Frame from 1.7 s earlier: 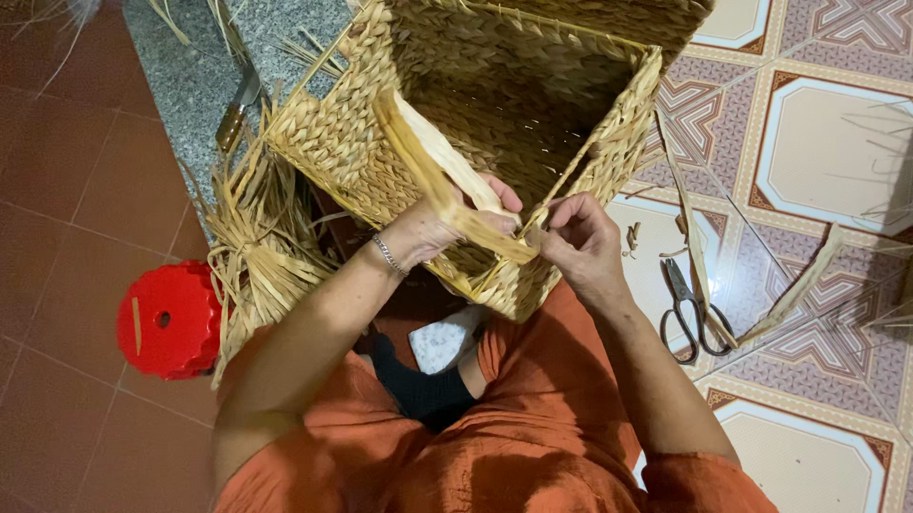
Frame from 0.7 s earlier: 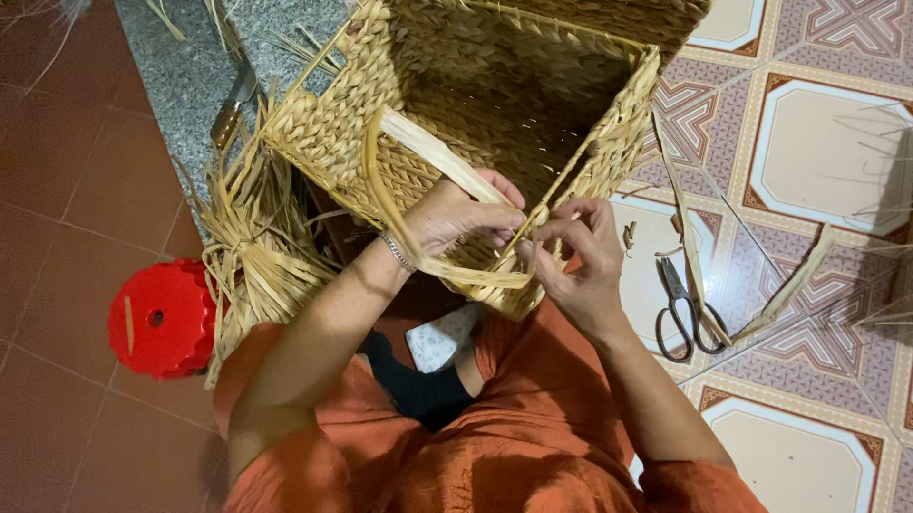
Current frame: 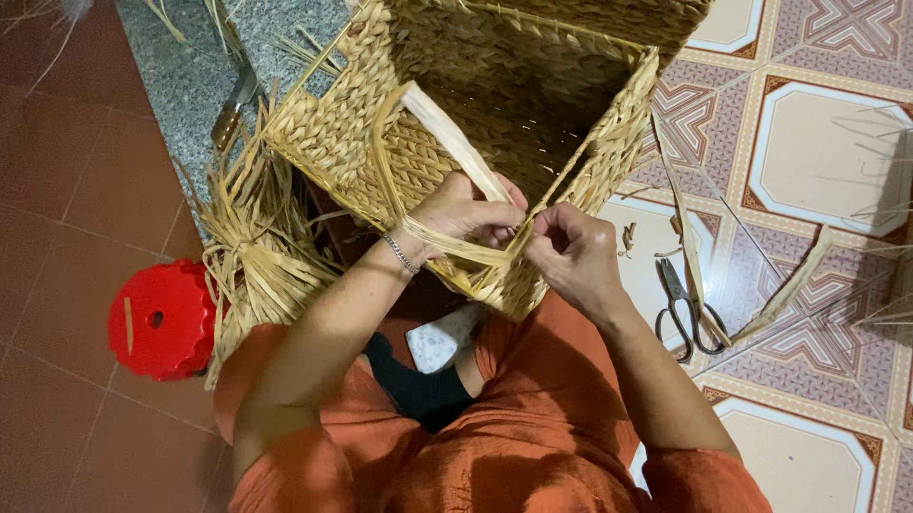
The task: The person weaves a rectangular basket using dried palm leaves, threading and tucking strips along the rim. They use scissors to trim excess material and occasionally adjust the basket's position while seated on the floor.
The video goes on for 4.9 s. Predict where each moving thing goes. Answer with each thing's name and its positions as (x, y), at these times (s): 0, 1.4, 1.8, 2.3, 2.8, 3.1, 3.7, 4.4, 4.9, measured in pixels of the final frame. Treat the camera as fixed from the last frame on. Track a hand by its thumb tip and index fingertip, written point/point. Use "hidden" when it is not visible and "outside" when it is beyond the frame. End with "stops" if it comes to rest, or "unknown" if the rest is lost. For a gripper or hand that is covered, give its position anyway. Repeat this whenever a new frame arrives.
long dried palm leaf strip: (378, 143) (611, 318) (596, 328) (505, 278) (266, 151) (287, 162) (307, 171) (402, 115) (412, 158)
left hand: (517, 217)/(519, 209) (540, 225)/(520, 228) (526, 250)/(518, 202) (469, 209)/(490, 212) (210, 118)/(240, 126) (173, 120)/(163, 115) (147, 107)/(150, 126) (509, 211)/(501, 195) (518, 230)/(526, 219)
right hand: (532, 237)/(538, 241) (607, 299)/(599, 281) (575, 326)/(577, 329) (545, 236)/(556, 220) (535, 234)/(547, 220) (531, 235)/(544, 223) (533, 236)/(552, 226) (543, 239)/(553, 228) (542, 234)/(554, 226)

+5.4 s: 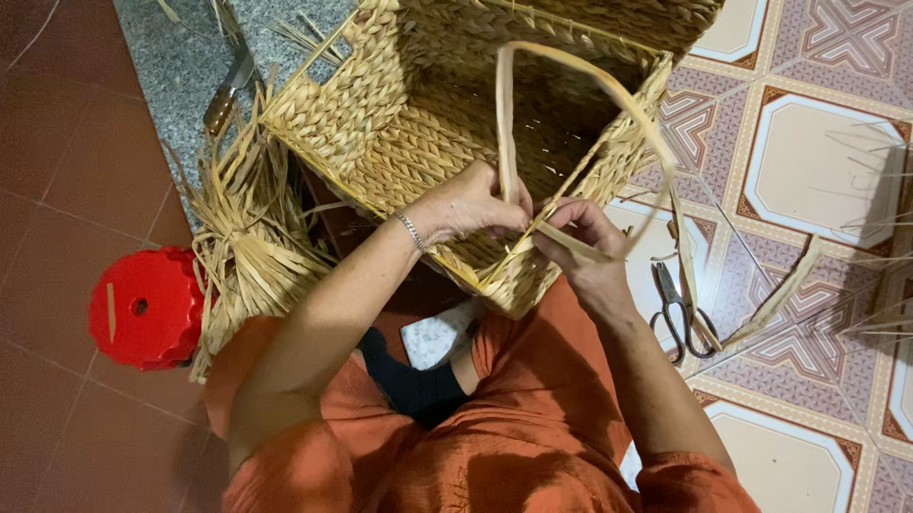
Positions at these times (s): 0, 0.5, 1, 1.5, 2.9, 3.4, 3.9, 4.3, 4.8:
rectangular woven basket: (469, 144) (470, 145) (466, 146) (464, 143) (473, 125) (470, 122) (483, 132) stops
long dried palm leaf strip: (578, 63) (466, 109) (605, 284) (662, 358) (596, 309) (546, 241) (302, 102) (322, 134) (340, 140)
left hand: (523, 223)/(520, 218) (523, 226)/(531, 200) (524, 237)/(532, 214) (518, 246)/(524, 221) (538, 233)/(527, 223) (516, 181)/(519, 220) (262, 64)/(295, 81) (235, 78)/(190, 71) (182, 73)/(175, 84)
right hand: (538, 239)/(551, 225) (532, 240)/(552, 209) (644, 307)/(645, 310) (737, 422)/(752, 424) (561, 286)/(563, 296) (555, 194)/(574, 184) (564, 203)/(574, 192) (549, 251)/(559, 227) (525, 280)/(543, 230)

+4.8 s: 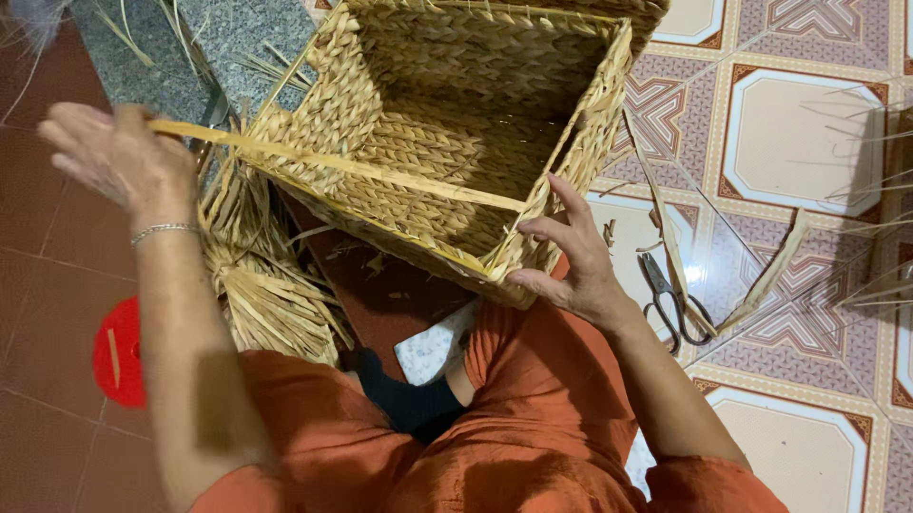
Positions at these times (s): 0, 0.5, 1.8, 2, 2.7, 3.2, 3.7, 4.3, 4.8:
long dried palm leaf strip: (321, 160) (399, 82) (469, 63) (523, 136) (637, 364) (582, 305) (586, 312) (514, 281) (311, 118)
left hand: (160, 112)/(154, 123) (475, 183)/(472, 175) (504, 212)/(511, 204) (513, 214)/(513, 211) (515, 230)/(513, 220) (516, 245)/(507, 225) (518, 240)/(511, 224) (496, 206)/(492, 203) (285, 78)/(309, 99)
right hand: (512, 279)/(523, 228) (507, 281)/(520, 230) (523, 242)/(527, 227) (583, 274)/(588, 280) (687, 404)/(702, 405) (546, 272)/(544, 272) (577, 285)/(568, 301) (524, 231)/(510, 210) (520, 224)/(513, 209)

